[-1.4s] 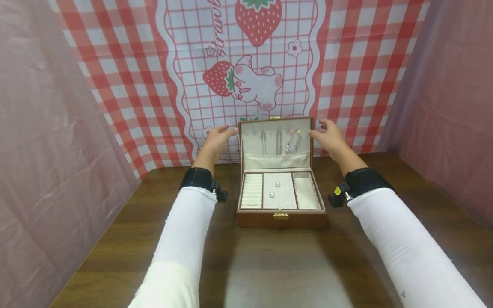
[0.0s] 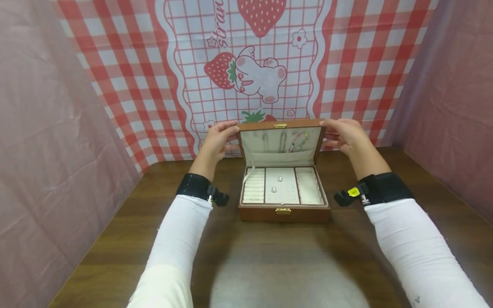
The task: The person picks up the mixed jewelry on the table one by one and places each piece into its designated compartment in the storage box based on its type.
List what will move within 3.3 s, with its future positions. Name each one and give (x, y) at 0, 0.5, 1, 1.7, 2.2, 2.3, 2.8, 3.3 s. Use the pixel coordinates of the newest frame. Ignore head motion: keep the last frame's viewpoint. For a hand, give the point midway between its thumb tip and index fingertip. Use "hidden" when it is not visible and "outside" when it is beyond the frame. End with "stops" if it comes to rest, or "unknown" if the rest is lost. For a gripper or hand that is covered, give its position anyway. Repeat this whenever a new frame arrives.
brown jewelry box with hinged lid: (282, 169) (282, 177) (283, 183) (283, 187) stops
left hand: (243, 126) (243, 147) (242, 171) (243, 197) (244, 199) (245, 199) (274, 194) (280, 198)
right hand: (325, 124) (332, 146) (332, 171) (332, 198) (332, 199) (332, 199) (308, 193) (292, 197)

